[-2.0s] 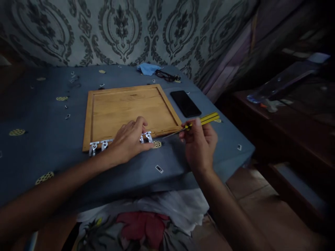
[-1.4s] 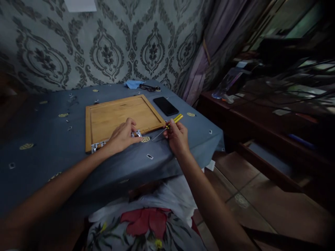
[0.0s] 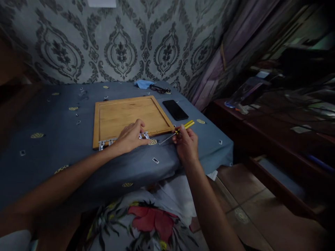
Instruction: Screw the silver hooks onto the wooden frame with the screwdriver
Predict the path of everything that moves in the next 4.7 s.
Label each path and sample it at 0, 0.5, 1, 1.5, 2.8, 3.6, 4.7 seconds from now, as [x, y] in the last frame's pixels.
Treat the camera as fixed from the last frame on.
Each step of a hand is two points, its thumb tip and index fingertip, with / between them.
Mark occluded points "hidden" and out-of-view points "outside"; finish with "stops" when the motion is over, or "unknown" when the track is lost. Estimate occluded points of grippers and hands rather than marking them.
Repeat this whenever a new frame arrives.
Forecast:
yellow and black screwdriver: [179, 130] [179, 132] [179, 131] [180, 126] [157, 116] [150, 112] [155, 116]
right hand: [181, 123]/[177, 128] [181, 123]/[177, 129] [180, 124]/[177, 129] [181, 120]/[176, 125] [148, 118]/[151, 122] [141, 115]/[150, 121] [146, 117]/[151, 121]

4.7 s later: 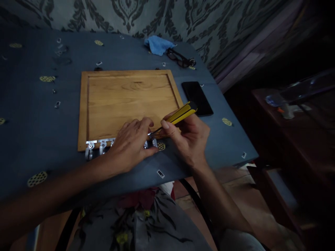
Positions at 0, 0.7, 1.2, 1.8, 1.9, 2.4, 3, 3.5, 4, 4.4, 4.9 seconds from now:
yellow and black screwdriver: [173, 119] [163, 114] [168, 114] [167, 116] [167, 115] [185, 119] [176, 119] [171, 115] [183, 121] [179, 122] [177, 123]
right hand: [158, 121]/[165, 124] [150, 121]/[157, 126] [158, 121]/[156, 117] [152, 118]/[162, 121] [150, 119]/[161, 122] [175, 116]/[177, 117] [159, 122]/[169, 124] [155, 114]/[168, 123] [171, 118]/[176, 123] [162, 121]/[173, 125] [166, 126]/[165, 130]

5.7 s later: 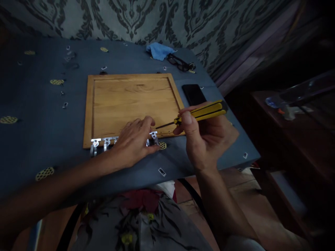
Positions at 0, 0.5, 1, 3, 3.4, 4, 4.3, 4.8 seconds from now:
yellow and black screwdriver: [194, 116] [182, 121] [178, 119] [182, 115] [182, 116] [195, 123] [197, 124] [194, 126]
right hand: [181, 114]/[177, 117] [171, 119]/[170, 121] [167, 119]/[169, 124] [170, 111]/[173, 117] [170, 112]/[173, 123] [180, 123]/[182, 121] [180, 126]/[183, 120] [180, 125]/[181, 128]

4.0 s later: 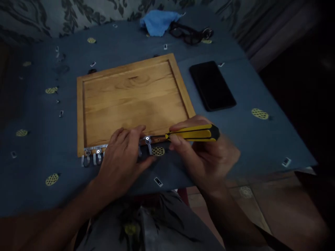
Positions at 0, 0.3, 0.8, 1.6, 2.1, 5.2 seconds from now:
yellow and black screwdriver: [186, 135] [189, 135] [185, 139] [179, 140] [184, 143] hidden
right hand: [166, 134]/[168, 133] [168, 137]/[170, 130] [167, 137]/[168, 141] [164, 136]/[163, 143] [166, 137]/[165, 140] unknown

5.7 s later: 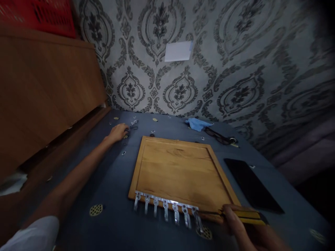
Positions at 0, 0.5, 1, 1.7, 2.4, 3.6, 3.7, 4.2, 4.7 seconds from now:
yellow and black screwdriver: hidden [238, 217] [238, 218] [244, 224] [256, 234] [259, 237] [259, 237] [259, 238] [256, 236]
left hand: [131, 133]/[130, 129] [136, 132]/[135, 127] [171, 180]/[170, 177] [198, 210]/[201, 213] [199, 212]/[200, 212] [192, 211]/[203, 221] [192, 211]/[204, 221] [197, 213]/[204, 221] [199, 213]/[202, 209]

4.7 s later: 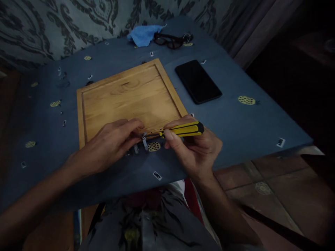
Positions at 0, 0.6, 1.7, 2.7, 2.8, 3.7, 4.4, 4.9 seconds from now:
yellow and black screwdriver: [176, 130] [177, 131] [166, 130] [162, 128] [162, 127] [142, 128] [131, 132] [132, 126]
left hand: [141, 138]/[144, 133] [150, 150]/[142, 126] [148, 148]/[142, 128] stops
right hand: [162, 130]/[163, 131] [163, 129]/[165, 143] [155, 126]/[155, 129] [150, 126]/[150, 129] [150, 126]/[151, 128] [130, 135]/[135, 127] [113, 136]/[137, 130] [114, 132]/[135, 123]

